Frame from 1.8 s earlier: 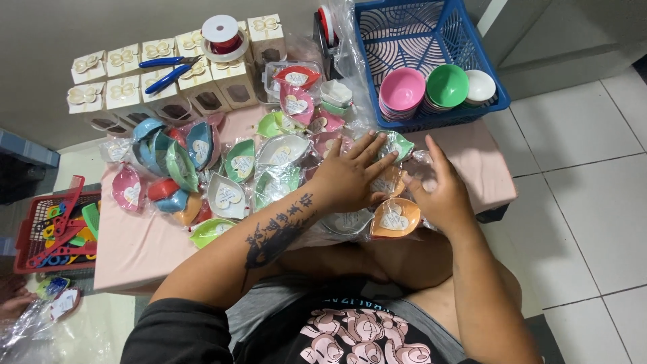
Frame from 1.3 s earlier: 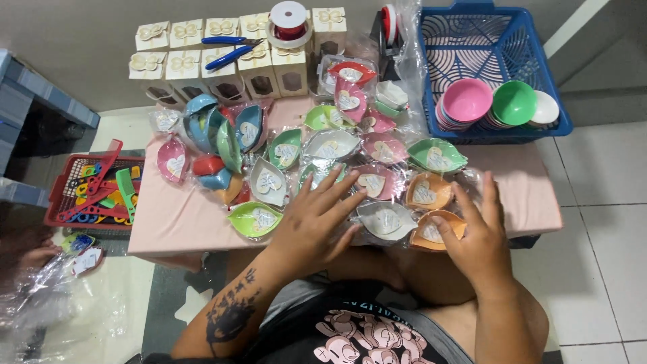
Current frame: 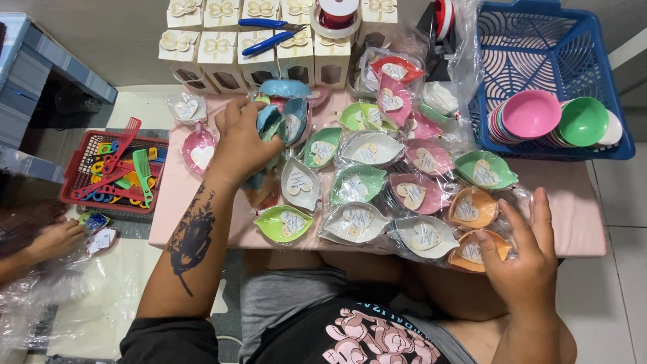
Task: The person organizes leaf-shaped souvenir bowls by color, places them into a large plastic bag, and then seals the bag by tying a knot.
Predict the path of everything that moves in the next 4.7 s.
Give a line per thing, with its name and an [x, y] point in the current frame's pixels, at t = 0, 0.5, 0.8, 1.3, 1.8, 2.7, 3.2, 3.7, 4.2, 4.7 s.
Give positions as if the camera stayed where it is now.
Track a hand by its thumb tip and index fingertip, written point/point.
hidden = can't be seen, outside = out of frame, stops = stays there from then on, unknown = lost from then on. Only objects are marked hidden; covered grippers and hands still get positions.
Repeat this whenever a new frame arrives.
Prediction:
wrapped red leaf bowl: [281, 106] [281, 106] [281, 106] [281, 106] [281, 106] [277, 100] [275, 84] [377, 137] [478, 234] [539, 222]
stack of mixed-color leaf bowls: [262, 104] [262, 104] [262, 104] [262, 104] [262, 104] [272, 102] [267, 81] [383, 145] [473, 246] [514, 225]
green-topped nested leaf bowls: [271, 126] [272, 129] [263, 131] [268, 143] [278, 142] [261, 157] stops
wrapped blue leaf bowl: [284, 89] [284, 89] [284, 89] [284, 89] [284, 89] [298, 86] [312, 88] stops
left hand: [274, 141]/[263, 105] [269, 140]/[266, 102] [261, 136]/[255, 109] [269, 140]/[260, 88] [297, 113]/[279, 92] [269, 120]/[267, 87] [256, 99]/[261, 56] [361, 141]/[363, 110] [461, 212]/[457, 190] [484, 200]/[495, 167]
right hand: [481, 237]/[505, 205] [483, 239]/[503, 209] [486, 239]/[507, 211] [488, 240]/[508, 211] [486, 240]/[505, 212] [486, 240]/[503, 213] [492, 241]/[509, 213] [505, 240]/[531, 212] [446, 257]/[458, 221] [480, 242]/[525, 217]

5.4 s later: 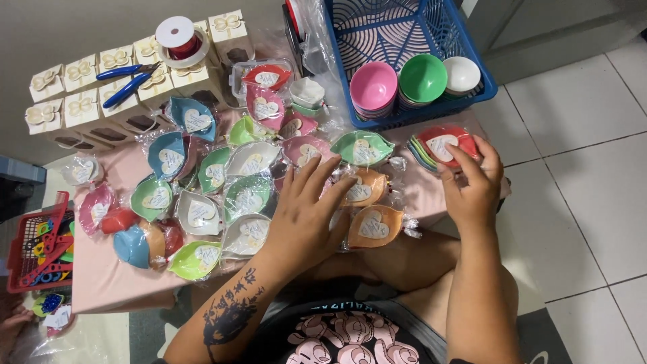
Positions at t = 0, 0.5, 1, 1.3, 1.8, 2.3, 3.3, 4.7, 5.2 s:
wrapped red leaf bowl: [446, 146] [469, 167] [402, 189] [386, 189] [370, 194] [372, 183] stops
wrapped lime green leaf bowl: hidden [442, 142] [442, 142] [442, 142] [442, 142] [442, 142] [442, 140] [443, 203] [421, 218]
left hand: [345, 209]/[354, 176] [379, 184]/[390, 174] [375, 176]/[388, 171] [374, 177]/[383, 176] [380, 175]/[393, 174] [368, 219]/[371, 173] [381, 230]/[384, 179] [385, 214]/[390, 199] [380, 214]/[386, 204]
right hand: [437, 163]/[448, 146] [469, 188]/[479, 177] [403, 208]/[410, 188] [405, 194]/[409, 166] [386, 188]/[389, 172] [392, 187]/[395, 174] [451, 160]/[451, 153] [450, 226]/[454, 216] [429, 240]/[431, 233]

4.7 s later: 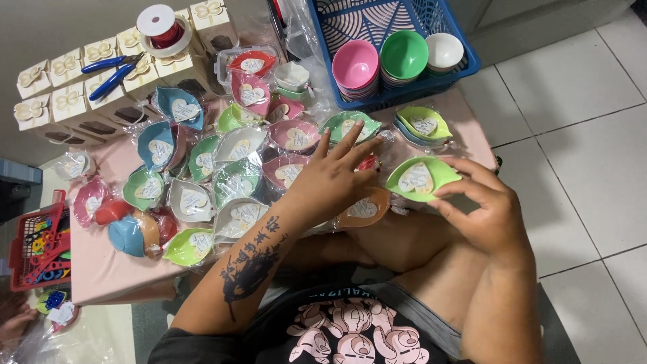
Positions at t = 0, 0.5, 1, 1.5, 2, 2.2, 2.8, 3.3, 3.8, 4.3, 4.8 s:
wrapped lime green leaf bowl: [422, 178] [400, 194] [363, 206] stops
left hand: [367, 194]/[372, 179] [363, 195]/[369, 184] [368, 193]/[372, 184] [318, 185]/[326, 150] [337, 219]/[349, 175] [341, 220]/[350, 173] [362, 226]/[358, 172] [361, 230]/[360, 173] [376, 223]/[355, 158] [381, 202]/[357, 148] [379, 196]/[356, 145]
right hand: [431, 202]/[434, 192] [410, 216]/[412, 209] [379, 214]/[384, 203] [378, 216]/[376, 182] [364, 180]/[371, 171] [363, 166]/[367, 158] [391, 174]/[404, 162] [380, 180]/[378, 189] [377, 178]/[376, 192] [379, 180]/[375, 195] [390, 138]/[397, 115]

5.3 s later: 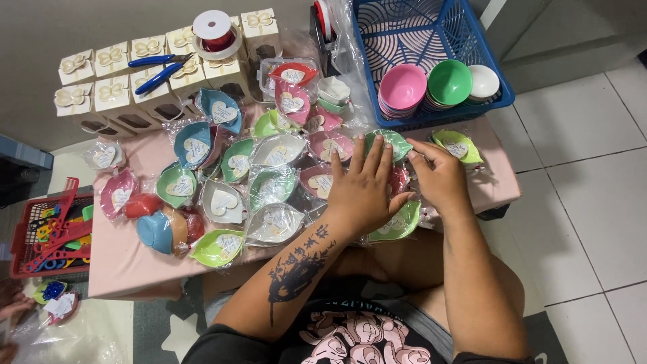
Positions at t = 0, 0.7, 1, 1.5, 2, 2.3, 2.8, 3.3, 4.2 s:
left hand: [413, 194]/[386, 148] [412, 192]/[388, 148] [411, 190]/[388, 148] [353, 187]/[326, 150] [302, 197]/[284, 160] [296, 195]/[287, 161] [296, 195]/[288, 158] [309, 186]/[299, 146] [338, 158]/[322, 139]
right hand: [410, 155]/[406, 141] [408, 151]/[402, 142] [410, 154]/[403, 136] [403, 162]/[402, 136] [294, 186]/[296, 156] [295, 186]/[296, 156] [305, 184]/[299, 154] [465, 213]/[468, 211] [399, 238]/[380, 229]

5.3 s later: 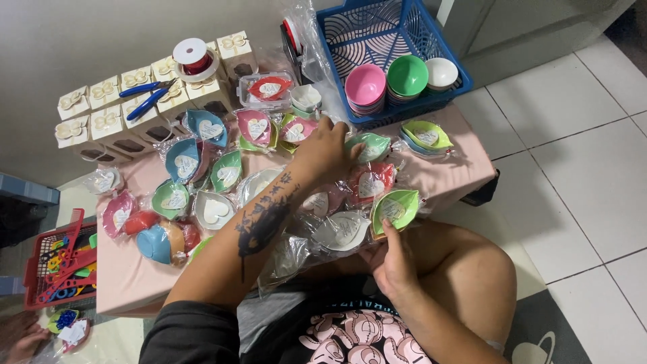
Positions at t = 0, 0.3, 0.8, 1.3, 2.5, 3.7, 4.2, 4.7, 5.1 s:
large clear plastic bag of leaf bowls: [329, 204] [337, 208] [356, 219] [329, 154] [265, 143] [263, 141] [267, 138] [260, 147] [259, 149]
wrapped red leaf bowl: [372, 183] [382, 188] [395, 186] [337, 142] hidden [282, 163] [285, 164] hidden hidden
wrapped lime green leaf bowl: [394, 210] [408, 213] [433, 206] [407, 136] [290, 150] hidden [282, 134] hidden hidden
left hand: [361, 144]/[344, 131] [374, 156]/[349, 151] [375, 151]/[356, 150] [267, 133]/[252, 71] [246, 145]/[216, 87] [230, 134]/[217, 88] [234, 139]/[221, 92] [237, 140]/[222, 94] [217, 120]/[228, 101]
right hand: [388, 219]/[382, 214] [401, 220]/[393, 217] [416, 207]/[421, 201] [398, 151]/[402, 104] [260, 170]/[232, 102] [283, 140]/[271, 126] [291, 151]/[279, 116] [252, 161]/[211, 111] [238, 160]/[210, 113]

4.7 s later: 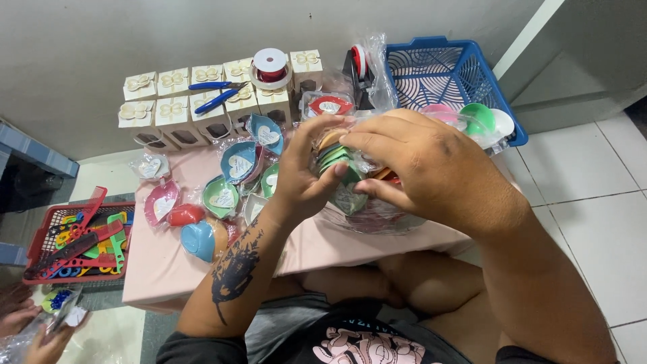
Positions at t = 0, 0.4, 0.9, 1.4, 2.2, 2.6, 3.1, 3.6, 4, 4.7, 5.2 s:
large clear plastic bag of leaf bowls: [374, 176] [369, 176] [368, 176] [366, 176] [395, 167] [388, 165] [386, 169] [386, 168] [391, 169] [385, 170] [386, 165]
wrapped lime green leaf bowl: hidden hidden hidden hidden [449, 175] [450, 177] [454, 185] [459, 183] [462, 183] [456, 184] [451, 181]
left hand: [351, 164]/[341, 119] [327, 140]/[340, 125] [320, 129]/[328, 99] [319, 171]/[308, 169] [352, 179]/[357, 115] [455, 199]/[458, 115] [447, 164]/[456, 120] [461, 156]/[480, 122] [458, 168]/[473, 137] [444, 162]/[460, 139] [471, 201]/[484, 137]
right hand: [363, 187]/[343, 136] [354, 184]/[342, 137] [361, 181]/[337, 152] [366, 181]/[340, 152] [484, 140]/[497, 90] [503, 112]/[472, 102] [462, 125]/[457, 98] [466, 121]/[458, 112] [471, 117]/[467, 110] [468, 118]/[462, 111] [453, 204]/[457, 126]

